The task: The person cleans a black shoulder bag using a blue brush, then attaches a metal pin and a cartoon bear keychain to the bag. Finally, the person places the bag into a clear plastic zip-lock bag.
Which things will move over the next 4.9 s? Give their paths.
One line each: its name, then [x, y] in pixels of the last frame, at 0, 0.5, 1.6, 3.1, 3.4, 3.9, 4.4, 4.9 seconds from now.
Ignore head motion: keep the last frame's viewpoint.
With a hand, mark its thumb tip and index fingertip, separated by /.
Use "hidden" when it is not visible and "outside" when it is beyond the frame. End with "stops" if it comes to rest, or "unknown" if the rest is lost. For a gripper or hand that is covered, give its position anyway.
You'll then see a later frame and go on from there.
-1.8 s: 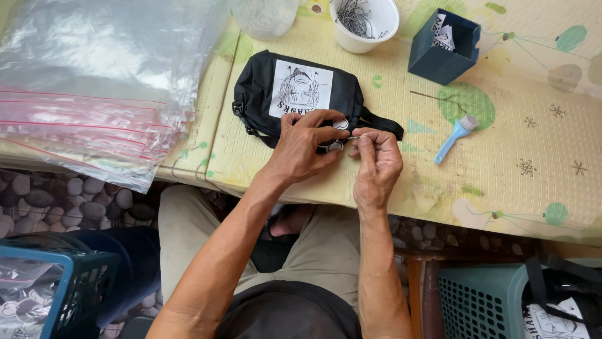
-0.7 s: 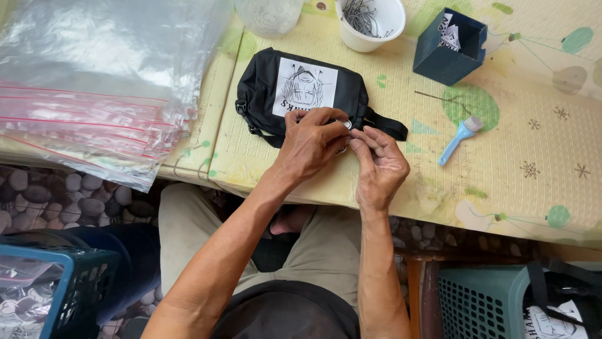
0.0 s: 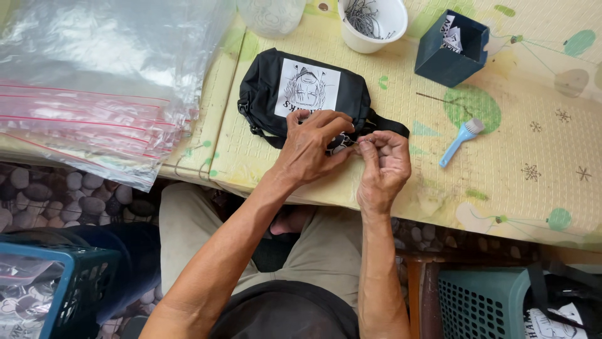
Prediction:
black shoulder bag with white patch: [305, 98] [307, 99] [311, 100] [313, 100] [315, 99] [323, 121] stops
cartoon skull-and-crossbones tag: [340, 140] [340, 139] [340, 136] [340, 129] [338, 128] [344, 144] stops
left hand: [350, 150]/[351, 134] [348, 148]/[349, 145] [345, 154]/[347, 120] [338, 123]/[322, 87] [315, 107]/[312, 95] [304, 149]/[290, 141] [320, 142]/[316, 123] [253, 90]/[251, 75]
right hand: [365, 137]/[376, 132] [352, 141]/[366, 143] [362, 131]/[376, 136] [364, 122]/[364, 107] [336, 148]/[347, 123] [335, 168]/[355, 143] [329, 165]/[352, 141] [317, 176]/[353, 136]

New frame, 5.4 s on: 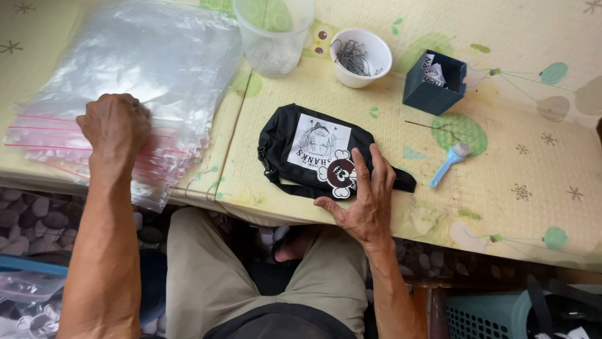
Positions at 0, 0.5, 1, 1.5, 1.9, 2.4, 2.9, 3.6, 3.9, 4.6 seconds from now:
small white NAWRI label: hidden hidden hidden [450, 56] [438, 67] [361, 103] [330, 115] [316, 143] [350, 158] [350, 158]
left hand: [138, 109]/[139, 114] [133, 109]/[127, 113] [132, 112]/[127, 114] [134, 113]/[126, 114] [135, 113]/[124, 107] [131, 120]/[130, 109] [136, 121]/[132, 107] [136, 120]/[132, 107] [134, 121]/[132, 108] [138, 108]/[129, 114]
right hand: [315, 200]/[354, 151] [450, 87]/[448, 84] [432, 67]/[436, 66] [453, 54]/[457, 53] [443, 63]/[445, 63] [367, 94]/[373, 89] [345, 113]/[344, 115] [325, 140]/[326, 139] [357, 130]/[356, 123] [390, 169]/[389, 150]

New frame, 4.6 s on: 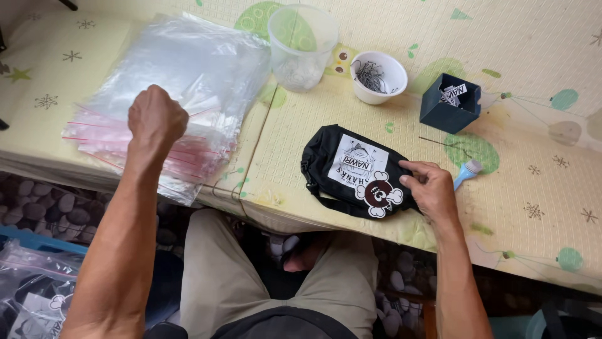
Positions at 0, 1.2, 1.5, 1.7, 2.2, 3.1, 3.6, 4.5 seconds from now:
black shoulder bag with white patch: [357, 169] [357, 169] [357, 169] [357, 169] [357, 169] [376, 175] [432, 197] [371, 182]
cartoon skull-and-crossbones tag: [378, 194] [378, 194] [378, 194] [378, 194] [378, 194] [393, 200] [461, 226] [393, 202]
small white NAWRI label: [357, 163] [357, 163] [357, 163] [357, 163] [357, 163] [376, 164] [436, 184] [371, 172]
clear plastic zip-lock bag: [177, 108] [283, 149] [285, 149] [280, 149] [291, 149] [290, 150] [306, 156] [309, 152]
left hand: [176, 112]/[167, 117] [280, 162]/[280, 154] [280, 159]/[279, 151] [259, 134]/[258, 128] [284, 150]/[293, 148] [303, 159]/[316, 153] [336, 173]/[337, 163] [334, 175]/[343, 167]
right hand: [402, 179]/[402, 161] [307, 199]/[305, 184] [286, 184]/[285, 174] [283, 186]/[286, 172] [410, 211]/[435, 208] [396, 201]/[434, 187] [470, 232]/[497, 213] [402, 200]/[427, 183]

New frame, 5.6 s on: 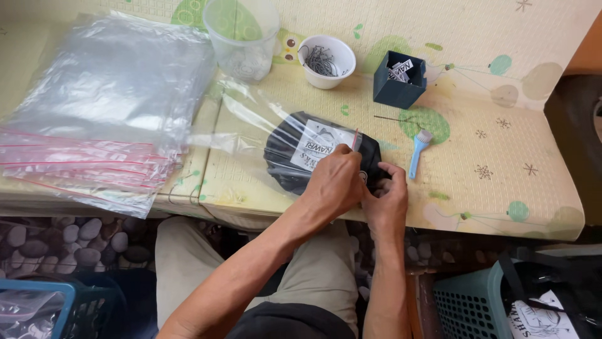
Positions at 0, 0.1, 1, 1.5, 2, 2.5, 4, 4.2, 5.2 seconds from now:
black shoulder bag with white patch: [321, 153] [311, 149] [246, 133] [248, 137] [251, 138] [268, 138] stops
cartoon skull-and-crossbones tag: [359, 175] [350, 173] [264, 153] [265, 159] [267, 159] [287, 158] stops
small white NAWRI label: [318, 149] [311, 146] [244, 125] [245, 130] [246, 130] [264, 130] stops
clear plastic zip-lock bag: [280, 141] [278, 142] [261, 140] [264, 142] [269, 143] [282, 144] stops
left hand: [352, 179]/[356, 170] [347, 175]/[346, 169] [324, 165]/[332, 153] [324, 168]/[332, 153] [328, 173]/[332, 158] [351, 169]/[352, 158] [340, 213]/[341, 197] stops
right hand: [362, 177]/[381, 166] [350, 173]/[367, 161] [317, 157]/[313, 156] [315, 166]/[311, 165] [345, 153]/[356, 146] [353, 172]/[348, 172] [363, 129]/[363, 127] [364, 130]/[363, 127] [365, 134]/[374, 128]

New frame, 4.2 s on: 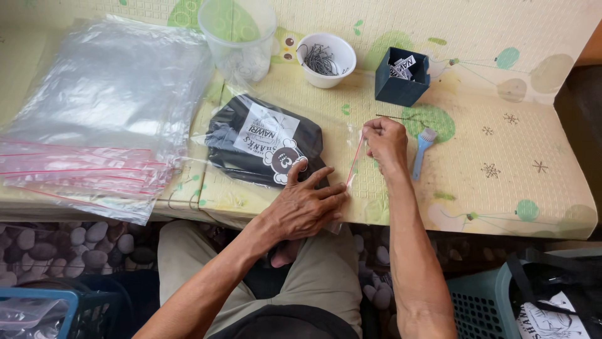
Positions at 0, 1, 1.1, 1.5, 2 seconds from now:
left hand: [341, 214]/[342, 199] [342, 214]/[343, 200] [342, 214]/[343, 200] [345, 202]/[346, 188] [364, 130]/[372, 113]

